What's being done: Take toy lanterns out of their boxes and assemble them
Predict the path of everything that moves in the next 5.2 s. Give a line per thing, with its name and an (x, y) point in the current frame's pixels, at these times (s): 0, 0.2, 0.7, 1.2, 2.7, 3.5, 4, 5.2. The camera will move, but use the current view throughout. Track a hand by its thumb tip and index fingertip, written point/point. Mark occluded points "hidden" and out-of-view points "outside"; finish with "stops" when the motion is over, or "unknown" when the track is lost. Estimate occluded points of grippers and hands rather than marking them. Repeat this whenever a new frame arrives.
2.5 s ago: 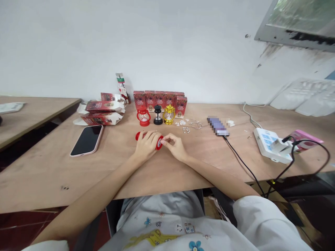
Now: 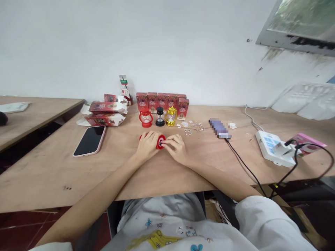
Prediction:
red toy lantern: (153, 141) (154, 141) (154, 141) (154, 141) (154, 133) (138, 122) (142, 122) (142, 122)
left hand: (161, 142)/(162, 137) (161, 142)/(163, 137) (163, 142)/(163, 137) (163, 141)/(164, 137) (160, 138)/(167, 137) (150, 129)/(156, 124) (157, 137)/(161, 139) (164, 142)/(162, 132)
right hand: (163, 144)/(160, 144) (162, 144)/(160, 145) (161, 144)/(162, 145) (162, 144)/(163, 146) (166, 142)/(166, 140) (200, 124)/(195, 123) (194, 117)/(194, 113) unknown

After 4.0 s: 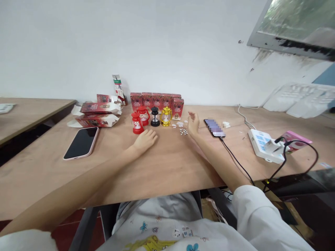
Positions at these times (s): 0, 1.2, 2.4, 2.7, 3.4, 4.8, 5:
red lantern box: (177, 109) hidden (152, 139) (152, 139) (161, 137) (138, 126) (136, 127)
left hand: (153, 138)/(156, 139) (159, 143)/(157, 133) (146, 133)/(147, 133) (146, 133)/(146, 132) (158, 149)/(153, 131) (140, 132)/(142, 128) (140, 134)/(141, 127)

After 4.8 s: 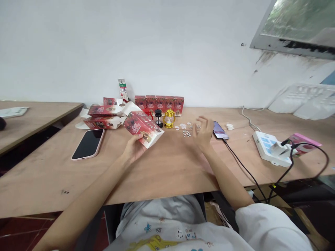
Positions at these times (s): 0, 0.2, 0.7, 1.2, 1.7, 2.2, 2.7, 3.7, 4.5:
red lantern box: (143, 128) (141, 129) (144, 131) (144, 130) (140, 128) (95, 128) (99, 133) (95, 134) (95, 134)
black toy lantern: (203, 130) (205, 132) (205, 132) (205, 132) (205, 132) (204, 133) (204, 133) (160, 134) (158, 135)
left hand: (144, 134)/(146, 130) (144, 136)/(145, 129) (148, 139)/(149, 132) (144, 136)/(146, 132) (141, 131)/(142, 127) (104, 127)/(101, 125) (98, 121)/(87, 125) (160, 142)/(154, 136) (158, 144)/(151, 134)
right hand: (195, 125)/(195, 121) (170, 139)/(167, 135) (160, 147)/(165, 146) (156, 158)/(155, 149) (162, 145)/(162, 140) (192, 122)/(193, 116) (198, 132)/(202, 123) (168, 133)/(168, 130) (163, 138)/(164, 139)

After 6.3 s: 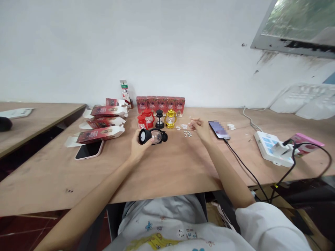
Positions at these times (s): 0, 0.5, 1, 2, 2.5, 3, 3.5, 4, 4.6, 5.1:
black toy lantern: (153, 137) (147, 138) (155, 145) (155, 145) (155, 145) (156, 146) (154, 143) (156, 144) (157, 147) (157, 146)
white battery cover: (142, 136) (148, 138) (159, 146) (159, 145) (159, 145) (159, 146) (158, 143) hidden hidden hidden
left hand: (154, 138)/(147, 135) (157, 142)/(152, 131) (161, 149)/(161, 140) (159, 149)/(159, 140) (160, 149)/(160, 140) (162, 151)/(159, 142) (160, 147)/(157, 139) (159, 148)/(158, 139) (162, 151)/(162, 141) (162, 152)/(158, 143)
right hand: (191, 122)/(190, 123) (198, 122)/(199, 120) (162, 148)/(160, 146) (180, 128)/(178, 127) (163, 147)/(161, 145) (162, 152)/(158, 150) (163, 146)/(160, 146) (188, 126)/(188, 128) (165, 147)/(164, 146) (165, 148)/(161, 147)

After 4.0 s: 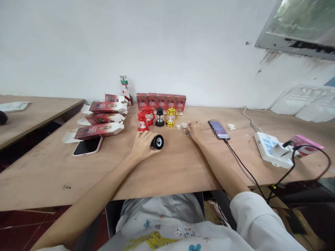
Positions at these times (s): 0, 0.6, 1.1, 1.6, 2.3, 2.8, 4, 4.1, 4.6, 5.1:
black toy lantern: (155, 142) (156, 145) (157, 144) (158, 144) (159, 143) (159, 141) (156, 138) (150, 136) (158, 122) (153, 120)
left hand: (159, 146)/(158, 137) (161, 149)/(161, 139) (161, 150)/(158, 141) (162, 148)/(160, 138) (162, 148)/(161, 137) (161, 145)/(159, 134) (158, 142)/(160, 131) (157, 140)/(162, 132) (165, 134)/(172, 132) (170, 149)/(172, 140)
right hand: (188, 124)/(188, 126) (165, 145)/(164, 144) (165, 146)/(160, 145) (165, 145)/(162, 145) (165, 143)/(163, 143) (165, 139)/(166, 138) (199, 127)/(196, 124) (198, 127)/(194, 124) (195, 123)/(192, 122) (184, 107)/(183, 92)

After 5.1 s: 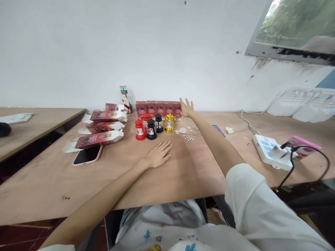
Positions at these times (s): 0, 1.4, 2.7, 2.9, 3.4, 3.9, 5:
red lantern box: (178, 110) (158, 139) (135, 122) (139, 125) (140, 141) (149, 141) (146, 140)
bronze toy lantern: hidden hidden (179, 133) (179, 140) (177, 138) stops
left hand: (169, 155)/(171, 146) (144, 135)/(149, 136) (129, 130)/(122, 126) (144, 142)/(121, 125) (155, 152)/(149, 143) (160, 156)/(155, 148) (152, 150)/(157, 146)
right hand: (182, 113)/(180, 99) (187, 133)/(182, 126) (192, 127)/(192, 129) (185, 131)/(184, 132) (169, 152)/(170, 141) (161, 157)/(167, 143) (169, 155)/(162, 153)

